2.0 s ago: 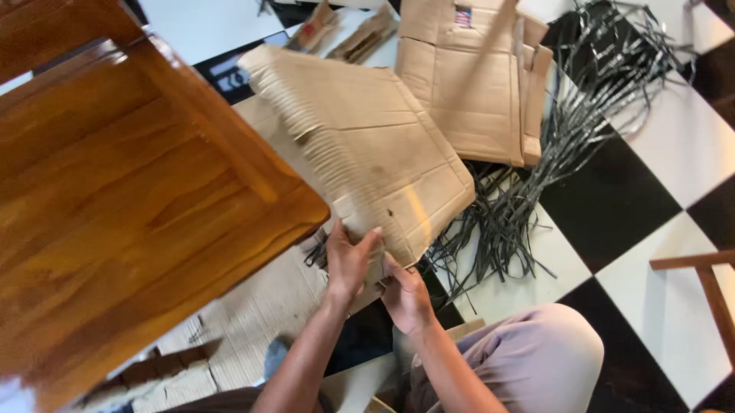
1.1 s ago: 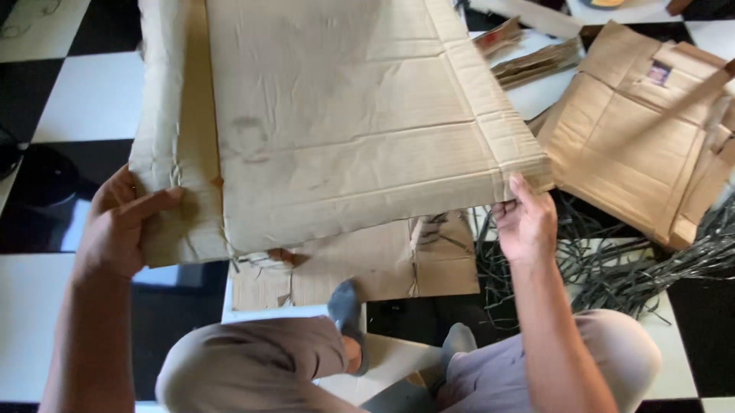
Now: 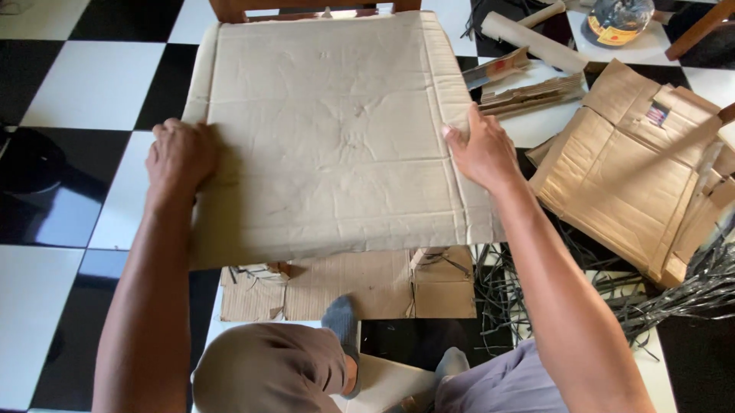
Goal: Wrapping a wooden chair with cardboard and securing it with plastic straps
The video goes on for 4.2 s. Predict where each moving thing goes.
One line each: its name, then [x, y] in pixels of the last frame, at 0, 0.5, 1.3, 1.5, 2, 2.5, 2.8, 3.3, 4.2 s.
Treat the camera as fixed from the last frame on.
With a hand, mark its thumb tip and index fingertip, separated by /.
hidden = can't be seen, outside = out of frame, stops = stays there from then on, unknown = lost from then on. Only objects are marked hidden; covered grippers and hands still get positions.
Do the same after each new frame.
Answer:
large creased cardboard sheet: [333, 138] [331, 143] [273, 148] stops
left hand: [205, 122]/[181, 136] [193, 118]/[184, 141] [507, 247]/[507, 238] [538, 287]/[534, 284] [441, 330]/[442, 325] [437, 322]/[443, 308] [439, 325]/[441, 312] [442, 323]/[442, 312] [445, 323]/[443, 314]
right hand: [451, 135]/[473, 111] [460, 119]/[473, 102] [521, 123]/[510, 117] [565, 200]/[559, 201] [563, 324]/[564, 323] [574, 310]/[591, 308] [531, 305]/[540, 303] [588, 324]/[591, 322] [539, 271]/[539, 279]

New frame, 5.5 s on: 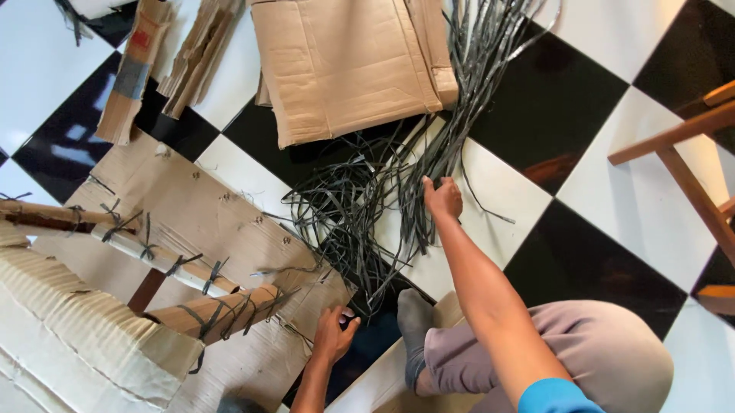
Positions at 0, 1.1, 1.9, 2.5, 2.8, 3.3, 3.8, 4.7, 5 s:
black plastic strap: hidden [458, 100] [380, 232] [342, 302] [331, 320] [317, 339] outside outside outside
few long black plastic straps: hidden [459, 81] [390, 198] [366, 232] [357, 248] [351, 257] [355, 265] stops
left hand: [357, 321]/[350, 316] [358, 319]/[350, 315] [350, 286]/[355, 289] [294, 372]/[295, 363] [284, 391]/[291, 387] [241, 391]/[242, 382] outside outside outside
right hand: [426, 179]/[442, 182] [450, 136]/[451, 140] [338, 324]/[335, 330] [334, 352]/[324, 348] [317, 380]/[309, 379] [306, 399]/[308, 372] outside outside outside

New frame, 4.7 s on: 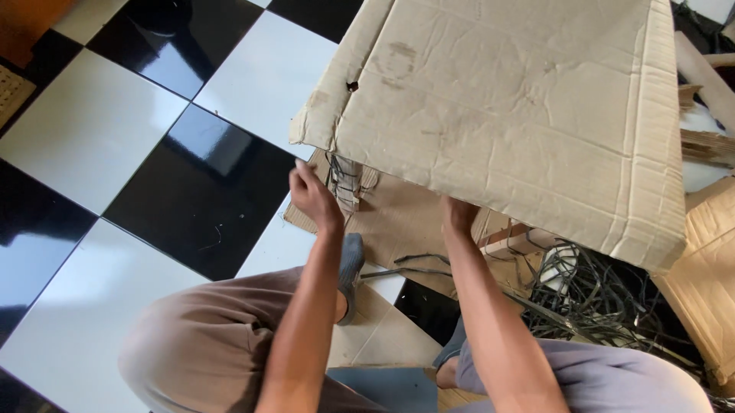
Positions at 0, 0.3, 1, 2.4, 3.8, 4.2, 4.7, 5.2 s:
black plastic strap: [331, 172] [331, 173] [273, 162] [486, 234] [410, 205] [418, 218] [711, 164] [671, 145]
left hand: [300, 162]/[317, 169] [293, 114]/[307, 121] [304, 135]/[319, 139] [435, 201]/[416, 192] [444, 195]/[447, 195] [449, 210]/[445, 208] [399, 226]/[396, 220] [217, 96]/[217, 90]
right hand: [441, 193]/[440, 203] [426, 185]/[427, 193] [402, 192]/[401, 195] [526, 259]/[518, 253] [609, 206]/[598, 203] [632, 214]/[625, 215] [689, 181]/[679, 183] [678, 176]/[678, 184]

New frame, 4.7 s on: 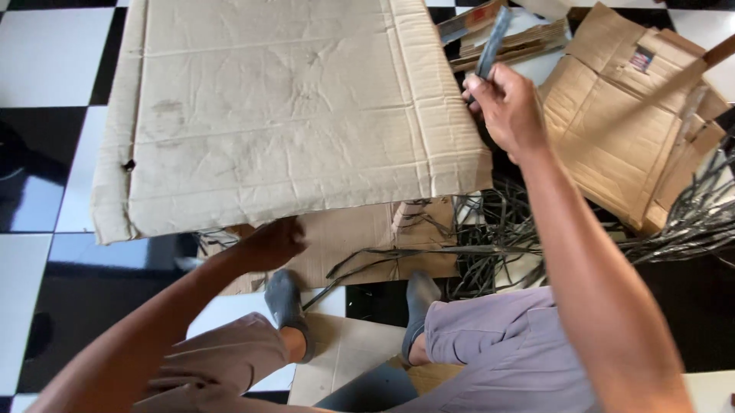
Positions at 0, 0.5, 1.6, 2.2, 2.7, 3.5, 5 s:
black plastic strap: [488, 55] [455, 55] [281, 127] [290, 114] [290, 119] [289, 114] [275, 134]
left hand: [301, 243]/[299, 238] [57, 227]/[54, 222] [465, 79]/[456, 89] [463, 88]/[459, 100] [466, 100]/[465, 97] [467, 76]/[463, 80] [470, 78]/[461, 97]
right hand: [473, 81]/[469, 87] [469, 79]/[473, 86] [498, 70]/[494, 83] [482, 92]/[478, 91] [486, 85]/[484, 86] [478, 91]/[473, 90] [460, 93]/[469, 123]

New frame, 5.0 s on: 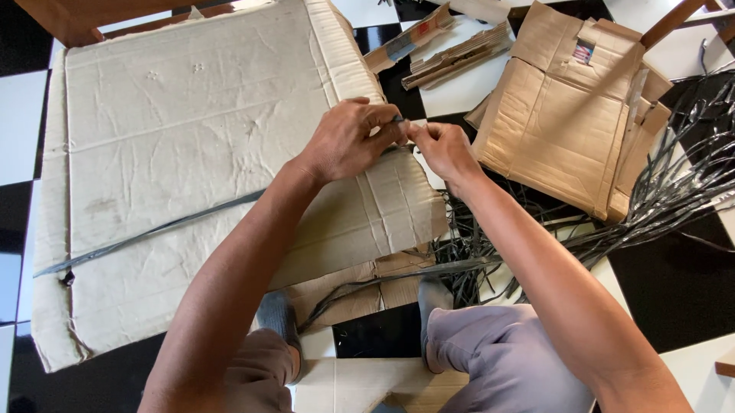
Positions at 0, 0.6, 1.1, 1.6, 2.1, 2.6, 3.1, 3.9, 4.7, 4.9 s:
left hand: [400, 125]/[396, 144] [395, 129]/[389, 149] [394, 161]/[405, 142] [404, 154]/[409, 148] [405, 142]/[406, 147] [409, 142]/[408, 132] [406, 140]/[401, 130] [411, 142]/[410, 136] [406, 151]/[412, 123] [403, 150]/[408, 121]
right hand: [404, 127]/[418, 155] [410, 145]/[428, 164] [409, 144]/[422, 162] [413, 146]/[422, 165] [416, 148]/[416, 158] [416, 143]/[422, 149] [438, 129]/[446, 129] [416, 148]/[421, 147] [414, 130]/[419, 132] [415, 137]/[413, 137]

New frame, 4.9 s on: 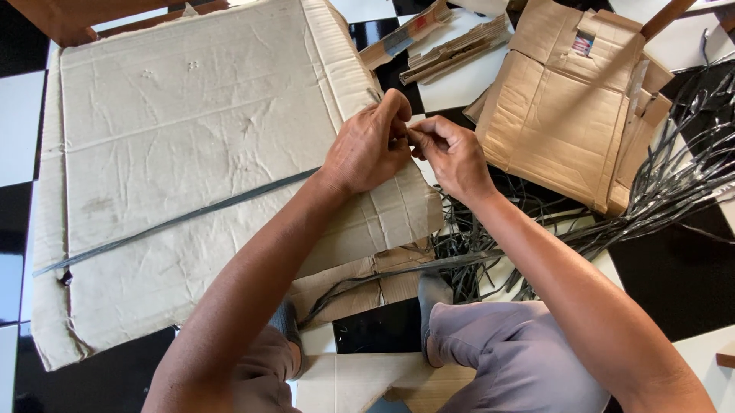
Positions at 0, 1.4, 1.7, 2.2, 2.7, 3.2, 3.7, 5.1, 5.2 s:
black plastic strap: [207, 209] [206, 208] [206, 209] [202, 207] [203, 208] [206, 203] [217, 174] stops
few long black plastic straps: [442, 263] [442, 263] [442, 263] [442, 263] [442, 263] [442, 263] [442, 263] [411, 256] [415, 257]
left hand: [399, 147]/[403, 117] [401, 148]/[397, 146] [394, 141]/[393, 140] [387, 136]/[389, 131] [403, 143]/[395, 138] [407, 133]/[396, 135] [409, 163]/[403, 162] [331, 261]/[334, 257] [336, 263]/[339, 260]
right hand: [411, 134]/[409, 134] [412, 137]/[411, 144] [411, 149]/[412, 149] [415, 160]/[417, 163] [418, 163]/[417, 164] [422, 171]/[419, 164] [435, 231]/[440, 231] [376, 274]/[380, 272] [371, 269]/[375, 267]

